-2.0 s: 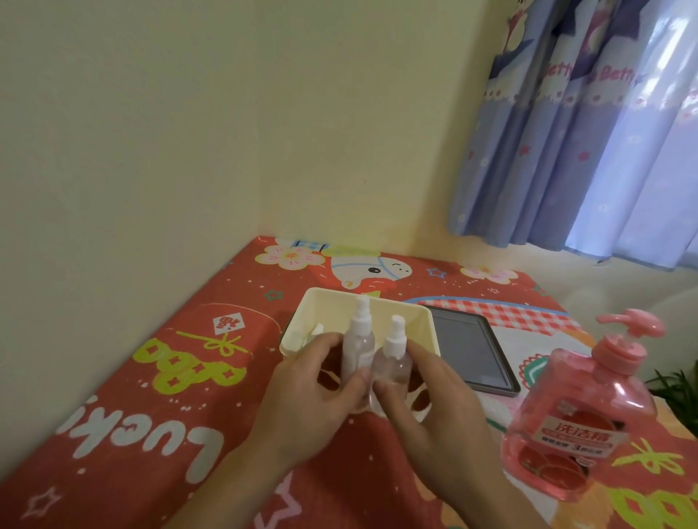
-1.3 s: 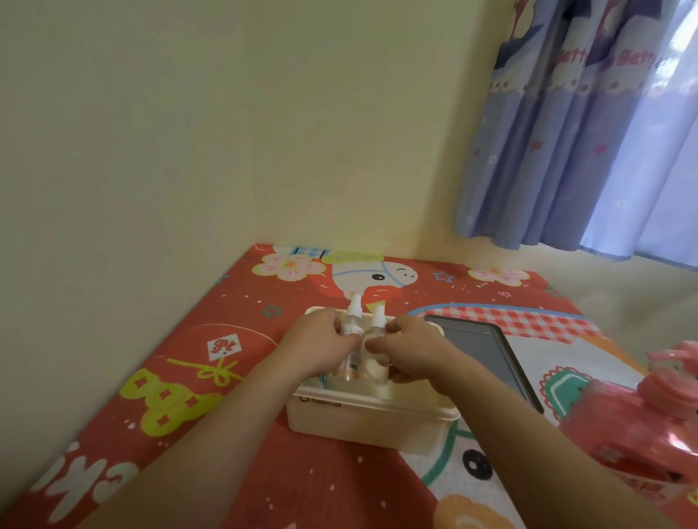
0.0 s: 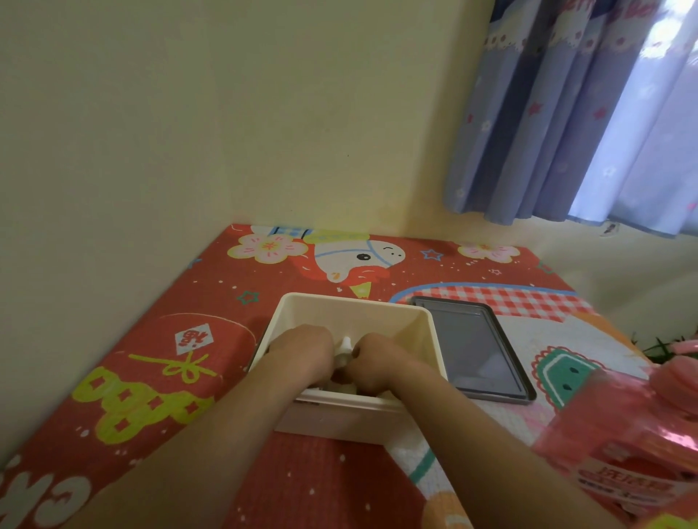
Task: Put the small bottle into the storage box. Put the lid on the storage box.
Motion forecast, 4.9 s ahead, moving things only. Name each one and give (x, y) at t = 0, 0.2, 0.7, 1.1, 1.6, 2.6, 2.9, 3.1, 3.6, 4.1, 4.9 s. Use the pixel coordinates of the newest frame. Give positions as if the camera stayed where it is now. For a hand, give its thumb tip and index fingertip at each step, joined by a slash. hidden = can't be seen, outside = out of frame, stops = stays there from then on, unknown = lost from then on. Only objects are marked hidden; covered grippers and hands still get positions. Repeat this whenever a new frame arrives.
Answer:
gray plastic lid: (471, 347) (471, 347) (471, 347) (471, 347) (465, 330) (356, 198) (334, 233) (344, 252) (354, 320) (354, 339) (354, 345)
left hand: (311, 371)/(311, 368) (310, 371)/(309, 366) (307, 294)/(303, 318) (277, 324)/(280, 325) (271, 326)/(276, 326) (260, 280)/(255, 262) (227, 244)/(243, 235) (232, 236)/(243, 258) (272, 288)/(265, 311) (265, 317)/(256, 335) (275, 287)/(262, 313)
right hand: (336, 372)/(355, 377) (334, 373)/(352, 380) (414, 279)/(415, 296) (463, 366)/(464, 368) (460, 367)/(465, 364) (435, 191)/(452, 190) (438, 177)/(442, 172) (447, 203)/(442, 215) (443, 313)/(443, 325) (437, 328)/(438, 339) (435, 323)/(435, 345)

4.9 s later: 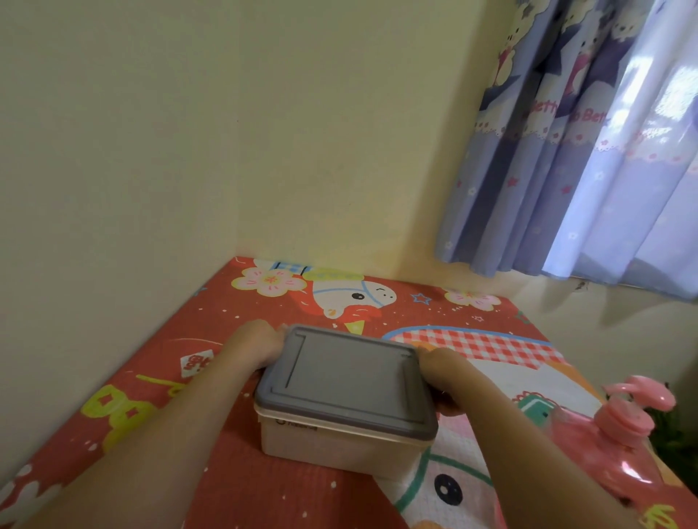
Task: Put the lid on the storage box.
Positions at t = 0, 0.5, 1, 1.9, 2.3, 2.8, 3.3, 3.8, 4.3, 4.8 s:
gray plastic lid: (349, 377) (346, 380) (349, 381) (348, 384) (348, 385) (348, 386) (348, 387) (349, 386) (347, 383) (332, 382)
cream storage box: (345, 431) (345, 431) (345, 431) (345, 431) (345, 431) (345, 431) (345, 431) (345, 431) (323, 470) (296, 486)
left hand: (281, 319)/(264, 342) (280, 322)/(267, 337) (277, 325)/(266, 342) (261, 343)/(260, 374) (261, 357)/(271, 374) (271, 344)/(287, 364) (277, 341)/(288, 358) (279, 339)/(274, 366) (303, 372)/(297, 346) (305, 394)/(289, 358)
right hand: (422, 361)/(421, 381) (415, 360)/(419, 380) (425, 366)/(422, 376) (440, 377)/(426, 404) (438, 377)/(427, 395) (427, 368)/(407, 391) (421, 363)/(404, 387) (418, 356)/(420, 397) (381, 397)/(390, 381) (345, 408)/(377, 377)

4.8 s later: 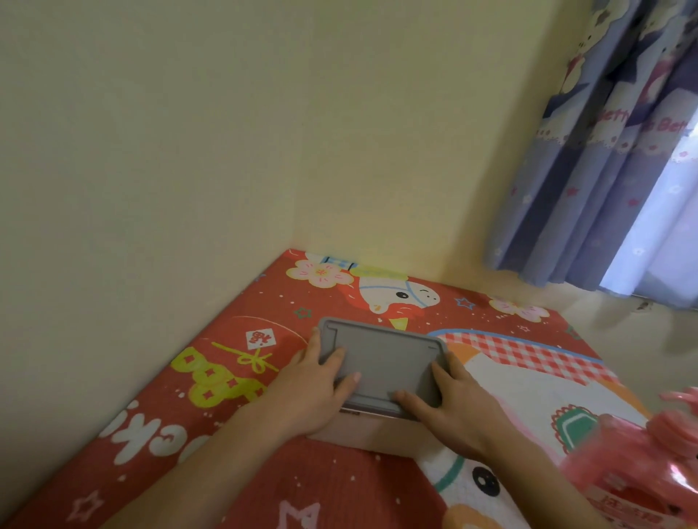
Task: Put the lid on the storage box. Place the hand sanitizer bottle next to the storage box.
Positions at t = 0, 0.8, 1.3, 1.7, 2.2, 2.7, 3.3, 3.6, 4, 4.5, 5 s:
gray plastic lid: (382, 365) (255, 371) (189, 378) (158, 377) (151, 378) (140, 370) (161, 384) stops
cream storage box: (373, 425) (287, 425) (241, 419) (207, 418) (208, 420) (197, 422) (151, 450) stops
left hand: (357, 372)/(342, 341) (264, 421)/(219, 368) (215, 439)/(152, 390) (197, 436)/(123, 421) (193, 438)/(117, 425) (198, 406)/(112, 399) (267, 375)/(264, 355) (359, 398)/(359, 395) (446, 423)/(453, 424) (549, 471)/(535, 440) (584, 513)/(607, 462)
right hand: (395, 388)/(421, 367) (291, 353)/(303, 330) (240, 327)/(232, 330) (211, 317)/(202, 326) (206, 316)/(202, 328) (215, 314)/(211, 332) (302, 368)/(302, 340) (392, 412)/(390, 393) (494, 462)/(491, 445) outside outside/(666, 479)

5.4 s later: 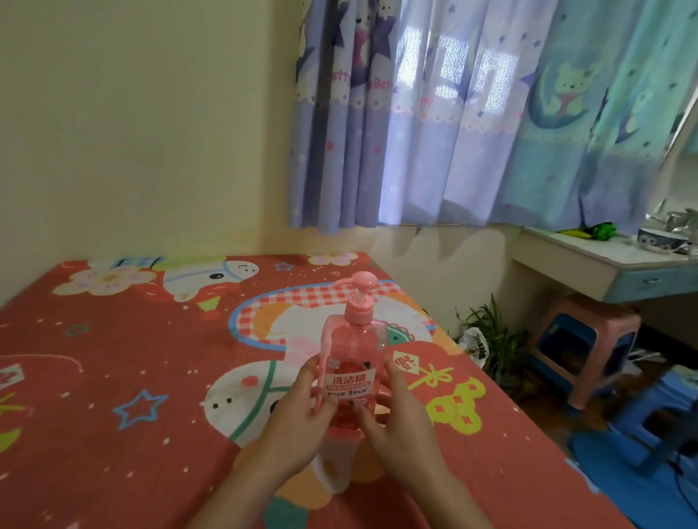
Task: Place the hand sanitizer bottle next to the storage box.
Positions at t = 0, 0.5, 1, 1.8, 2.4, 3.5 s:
pink pump bottle: (351, 365) (296, 378) (178, 407) outside outside outside
left hand: (336, 388)/(339, 353) (295, 417)/(279, 368) (178, 459)/(152, 407) outside outside outside
right hand: (355, 404)/(375, 352) (303, 418)/(312, 365) (193, 448)/(196, 379) outside outside outside

